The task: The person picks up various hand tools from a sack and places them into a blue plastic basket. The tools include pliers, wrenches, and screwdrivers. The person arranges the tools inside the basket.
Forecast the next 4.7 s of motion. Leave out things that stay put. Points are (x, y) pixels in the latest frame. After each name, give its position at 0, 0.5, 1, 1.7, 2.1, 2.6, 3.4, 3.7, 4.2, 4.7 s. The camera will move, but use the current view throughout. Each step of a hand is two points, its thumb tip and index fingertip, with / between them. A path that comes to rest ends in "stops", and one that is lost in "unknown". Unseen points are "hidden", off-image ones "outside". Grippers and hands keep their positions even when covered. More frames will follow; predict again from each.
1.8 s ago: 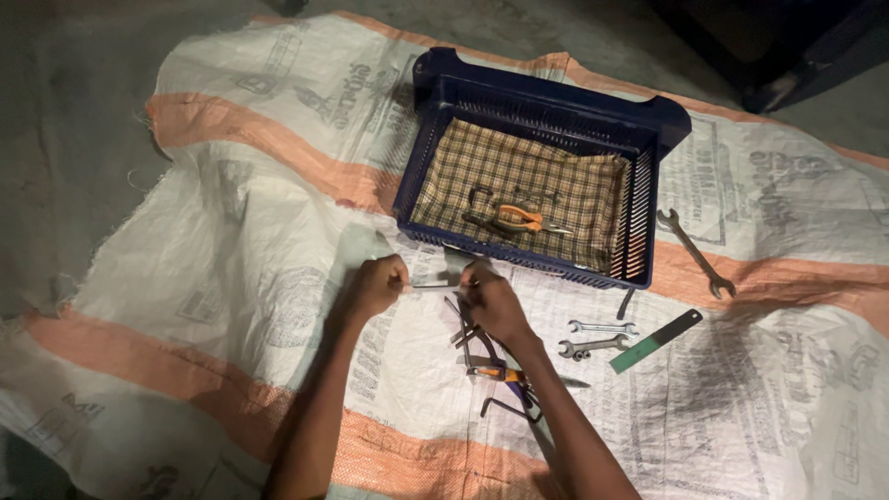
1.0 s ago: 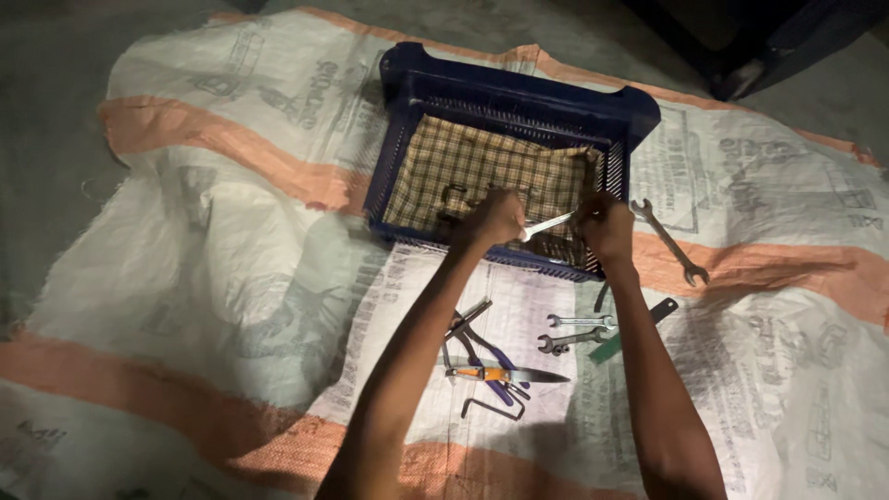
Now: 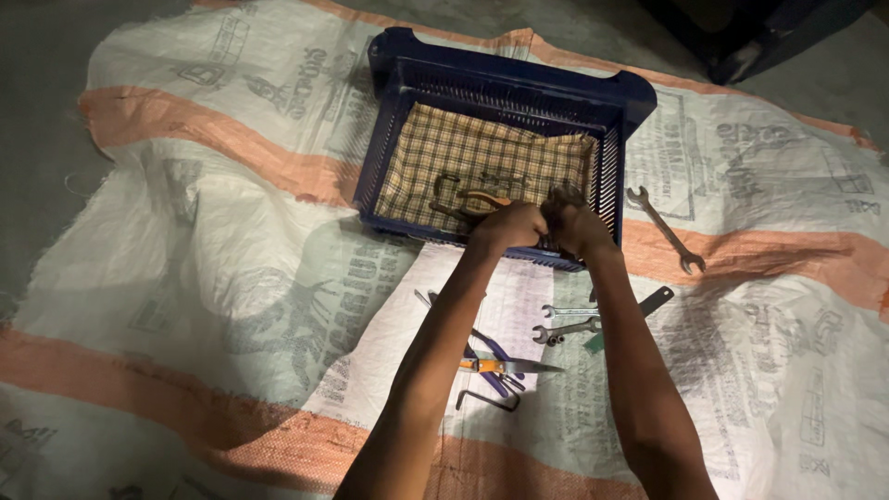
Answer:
small silver wrench: (572, 311) (572, 311) (572, 311) (557, 282) (455, 189) (437, 183) (404, 174) stops
dark steel wrench: (567, 329) (567, 329) (567, 329) (567, 329) (567, 329) (567, 329) (567, 329) (567, 329) (564, 326) (539, 272)
left hand: (531, 238)/(547, 232) (510, 270)/(527, 266) (553, 314)/(557, 301) (530, 266)/(529, 264) (429, 164)/(430, 155) (408, 150)/(412, 128) (466, 273)/(475, 259) (530, 326)/(531, 311) (541, 340)/(539, 325) (508, 265)/(506, 261)
right hand: (553, 227)/(550, 210) (586, 250)/(583, 242) (630, 291)/(627, 290) (597, 288)/(588, 282) (479, 214)/(483, 198) (405, 198)/(413, 201) (527, 271)/(506, 266) (587, 305)/(576, 291) (589, 328)/(594, 315) (580, 277)/(579, 272)

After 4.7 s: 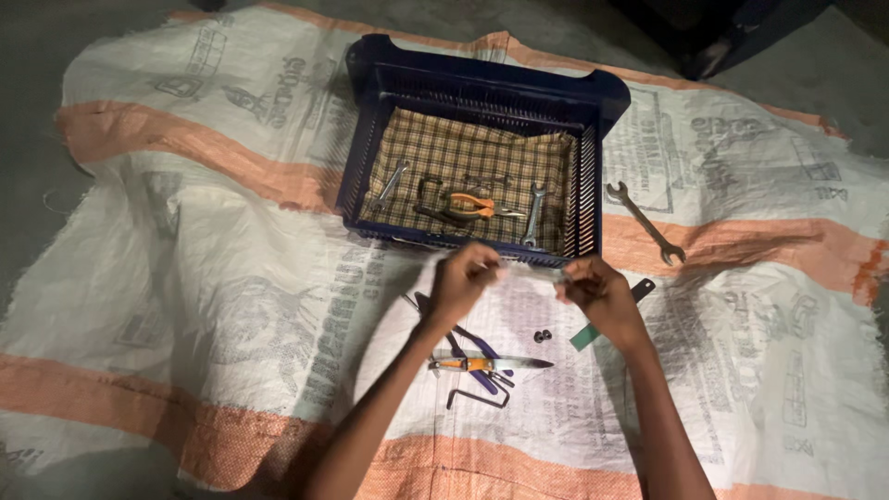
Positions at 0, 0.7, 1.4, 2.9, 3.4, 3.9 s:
dark steel wrench: (529, 274) (463, 169) hidden (450, 165) stops
straight dark metal rod: (445, 316) (445, 316) (445, 316) (454, 303) (447, 231) hidden
left hand: (499, 268)/(497, 263) (428, 171)/(437, 159) (427, 183)/(431, 164) (426, 302)/(422, 304) (411, 226)/(415, 221) (407, 209)/(412, 208)
right hand: (570, 277)/(568, 272) (500, 178)/(498, 171) (473, 191)/(475, 163) (481, 302)/(466, 287) (478, 240)/(472, 233) (465, 221)/(459, 218)

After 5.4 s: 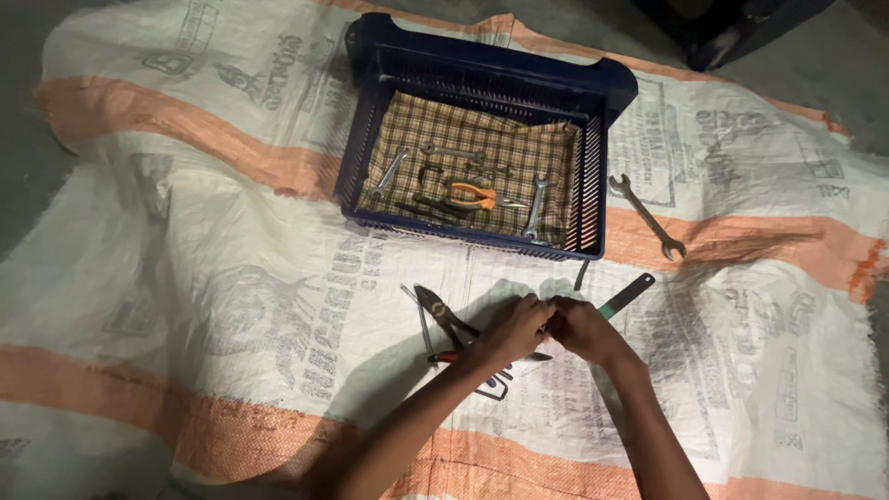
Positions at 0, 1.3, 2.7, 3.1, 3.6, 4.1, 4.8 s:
blue plastic basket: (482, 143) (482, 143) (480, 152) (466, 177) stops
blue-handled pliers: (453, 325) (453, 325) (453, 325) (453, 325) (453, 325) (452, 334) (479, 207)
left hand: (548, 334)/(551, 308) (501, 179)/(509, 155) (398, 247)/(419, 236) (388, 277)/(405, 265) (431, 310)/(454, 299) (430, 329)/(444, 318) (443, 210)/(444, 206)
right hand: (552, 330)/(549, 315) (522, 189)/(531, 188) (559, 279)/(551, 265) (546, 312)/(541, 291) (500, 316)/(498, 301) (457, 364)/(468, 322) (502, 238)/(509, 200)

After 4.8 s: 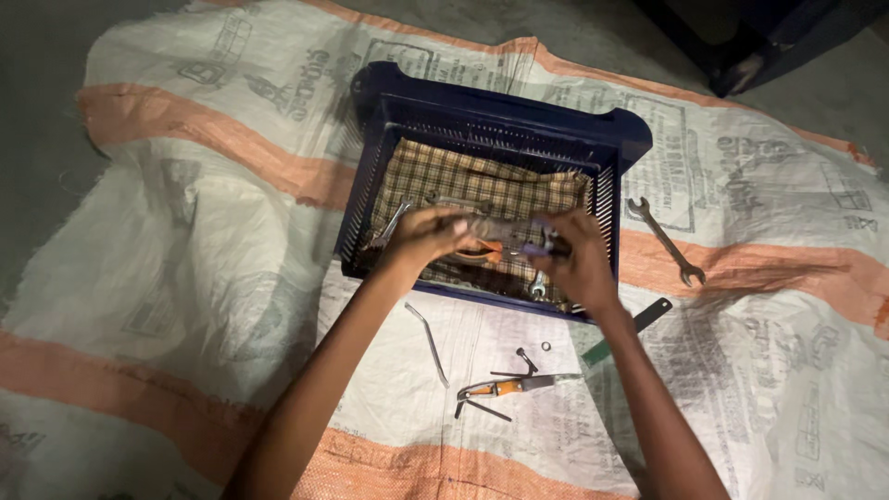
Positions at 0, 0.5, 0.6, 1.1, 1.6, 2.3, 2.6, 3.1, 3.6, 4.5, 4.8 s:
blue-handled pliers: (507, 233) (510, 186) (508, 183) (513, 186) (521, 178) stops
bent silver metal rod: (429, 342) (429, 342) (429, 342) (429, 342) (429, 342) (429, 342) (424, 340) (464, 279) (528, 198) (528, 192) (534, 194)
left hand: (467, 227)/(467, 223) (470, 182)/(467, 172) (470, 188)/(462, 164) (476, 196)/(469, 170) (475, 199)/(483, 170) (401, 328)/(417, 308) (393, 320)/(399, 307) (417, 286)/(412, 289) (487, 196)/(489, 198) (501, 206)/(512, 200) (537, 262)/(550, 260)
right hand: (524, 256)/(532, 220) (555, 179)/(546, 175) (551, 178)/(543, 175) (565, 191)/(558, 185) (550, 227)/(550, 195) (430, 358)/(442, 341) (433, 362)/(436, 343) (517, 290)/(500, 283) (562, 204)/(558, 199) (570, 217)/(565, 193) (604, 225)/(582, 209)

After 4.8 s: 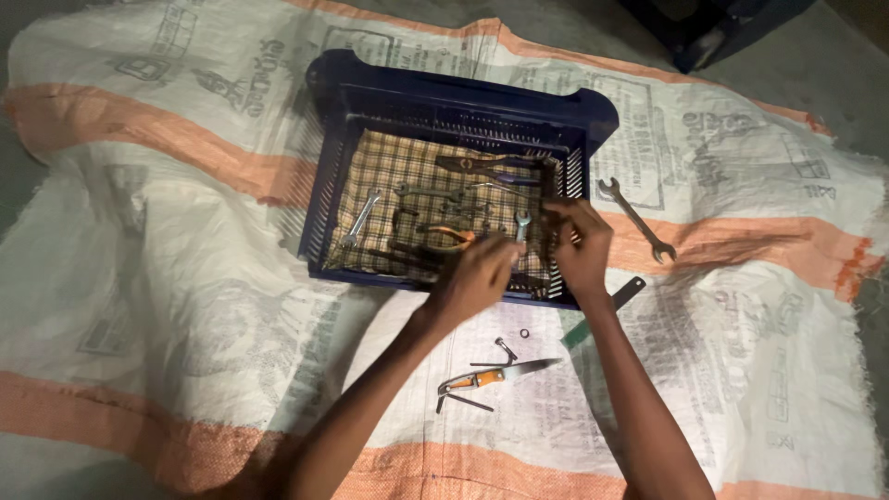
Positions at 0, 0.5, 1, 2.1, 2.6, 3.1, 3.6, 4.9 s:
bent dark metal rod: hidden hidden hidden (458, 223) (418, 179) (406, 180) (416, 181) (408, 180)
left hand: (506, 260)/(519, 256) (521, 348)/(543, 333) (530, 345)/(546, 338) (428, 211)/(422, 210) (390, 174)/(389, 171) (371, 187)/(378, 165) (381, 204)/(393, 171) (461, 272)/(476, 258)
right hand: (570, 219)/(548, 204) (595, 252)/(604, 250) (587, 259)/(592, 264) (487, 236)/(482, 231) (463, 191)/(460, 183) (430, 218)/(434, 174) (457, 200)/(456, 183) (512, 251)/(488, 234)

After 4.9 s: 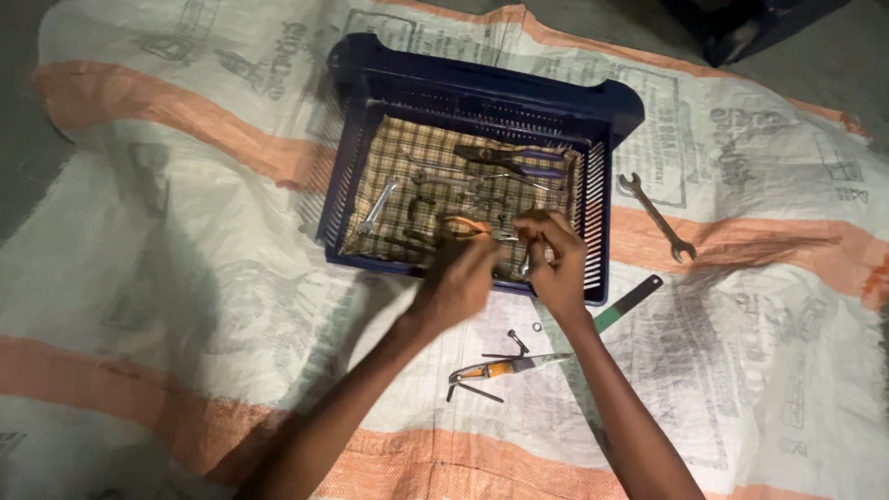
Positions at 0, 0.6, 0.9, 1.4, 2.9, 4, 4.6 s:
metal bolt: (518, 340) (518, 340) (509, 327) (486, 227) hidden (496, 190) (496, 190)
small metal ring washer: (536, 326) (537, 325) (538, 324) (547, 286) hidden (525, 195) (525, 195)
small black hex key: (501, 356) (501, 356) (501, 356) (501, 356) (501, 356) (501, 356) (500, 329)
left hand: (485, 262)/(501, 249) (507, 339)/(515, 332) (509, 331)/(509, 325) (488, 230)/(485, 225) (478, 189)/(496, 181) (486, 356)/(481, 350) (487, 326)/(486, 324)
right hand: (538, 243)/(514, 225) (545, 327)/(546, 320) (536, 328)/(542, 320) (555, 271)/(551, 273) (528, 210)/(533, 208) (541, 334)/(530, 331) (520, 348)/(514, 337)

